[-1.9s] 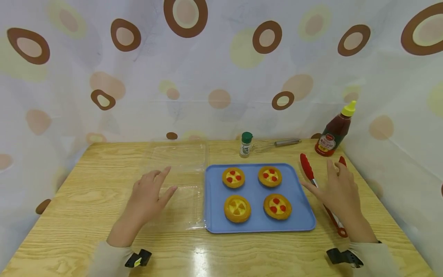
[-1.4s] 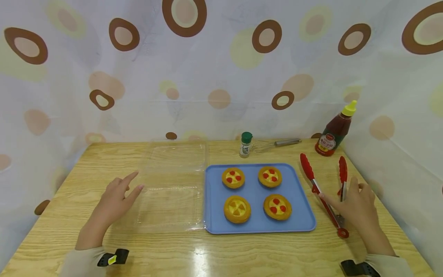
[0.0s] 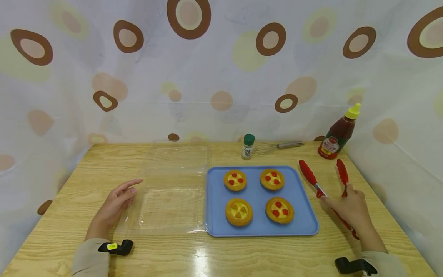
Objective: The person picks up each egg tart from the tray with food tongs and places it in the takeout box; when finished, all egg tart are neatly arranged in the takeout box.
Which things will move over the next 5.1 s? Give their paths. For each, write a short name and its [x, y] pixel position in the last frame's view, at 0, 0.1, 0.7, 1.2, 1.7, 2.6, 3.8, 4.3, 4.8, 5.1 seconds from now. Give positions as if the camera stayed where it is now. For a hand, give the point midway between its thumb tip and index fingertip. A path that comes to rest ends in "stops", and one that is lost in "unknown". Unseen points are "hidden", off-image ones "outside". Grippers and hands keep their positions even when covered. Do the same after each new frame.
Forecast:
red-tipped metal food tongs: [319, 189] [319, 188] [316, 178] [305, 176] [284, 185] [260, 189] [252, 189] [253, 190] [255, 184] [250, 183]
egg tart with red topping: [235, 181] [235, 181] [235, 181] [235, 181] [235, 181] [235, 181] [235, 181] [235, 179] [236, 172] [231, 169]
right hand: [334, 189] [335, 187] [337, 178] [326, 176] [309, 180] [282, 182] [268, 183] [269, 185] [272, 181] [268, 178]

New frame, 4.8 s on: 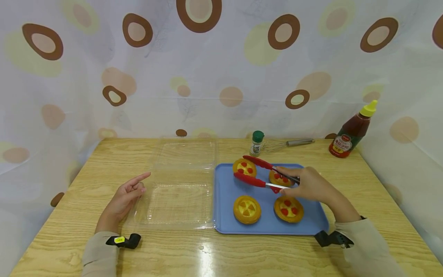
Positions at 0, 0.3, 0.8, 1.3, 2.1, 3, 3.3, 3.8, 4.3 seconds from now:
red-tipped metal food tongs: [270, 185] [265, 183] [245, 185] [217, 194] [192, 199] [187, 199] [188, 203] [190, 203] [198, 203]
egg tart with red topping: [244, 169] [239, 166] [217, 170] [189, 182] [167, 190] stops
right hand: [281, 179] [277, 177] [256, 177] [230, 184] [204, 188] [199, 187] [199, 189] [203, 188] [211, 188]

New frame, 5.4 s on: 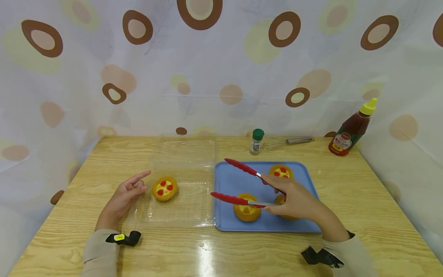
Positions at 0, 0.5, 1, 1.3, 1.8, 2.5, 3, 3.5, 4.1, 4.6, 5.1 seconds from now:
red-tipped metal food tongs: [253, 203] [277, 200] [292, 197] [298, 196] [304, 193] [309, 191] [306, 190] [306, 189] [307, 188] [298, 186] [279, 188]
egg tart with red topping: [281, 173] [281, 173] [281, 173] [281, 173] [281, 173] [281, 173] [281, 173] [281, 174] [281, 172] [272, 169] [250, 172]
right hand: [266, 190] [291, 189] [307, 189] [312, 189] [318, 185] [321, 183] [316, 181] [316, 182] [316, 182] [308, 180] [290, 181]

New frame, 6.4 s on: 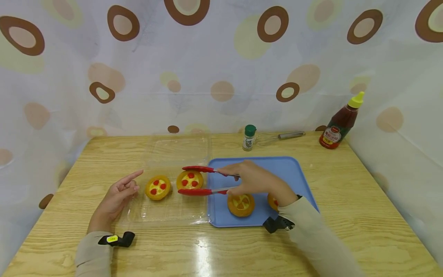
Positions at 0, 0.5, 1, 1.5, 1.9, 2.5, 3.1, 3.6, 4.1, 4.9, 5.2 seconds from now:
red-tipped metal food tongs: [216, 192] [209, 190] [208, 190] [207, 192] [208, 194] [210, 196] [219, 197] [236, 199] [259, 209] [274, 215] [273, 214]
right hand: [227, 180] [220, 180] [217, 179] [216, 180] [217, 180] [221, 182] [230, 182] [247, 184] [269, 192] [282, 200] [281, 200]

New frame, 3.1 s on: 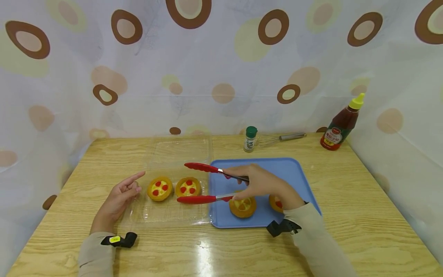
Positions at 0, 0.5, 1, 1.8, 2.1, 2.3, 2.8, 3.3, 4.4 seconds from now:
red-tipped metal food tongs: [220, 198] [237, 200] [260, 210] [275, 216] [275, 215] [275, 214] [275, 214] [273, 208] [229, 205]
egg tart with yellow topping: [243, 205] [243, 205] [243, 205] [243, 205] [243, 205] [243, 205] [243, 202] [239, 195] [193, 195]
right hand: [232, 182] [248, 185] [270, 192] [283, 201] [282, 201] [282, 202] [282, 202] [283, 197] [239, 192]

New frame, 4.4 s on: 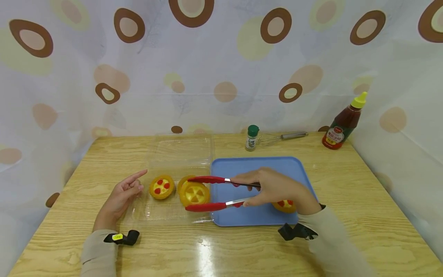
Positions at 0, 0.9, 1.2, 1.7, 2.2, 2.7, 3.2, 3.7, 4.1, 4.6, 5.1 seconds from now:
red-tipped metal food tongs: [230, 204] [199, 204] [194, 205] [190, 206] [188, 202] [197, 204] [213, 206] [233, 208] [257, 209] [290, 212] [309, 218]
egg tart with yellow topping: [195, 194] [168, 203] [165, 204] [163, 205] stops
right hand: [241, 190] [210, 191] [205, 192] [200, 193] [200, 189] [209, 191] [224, 191] [243, 193] [267, 194] [300, 198] [320, 205]

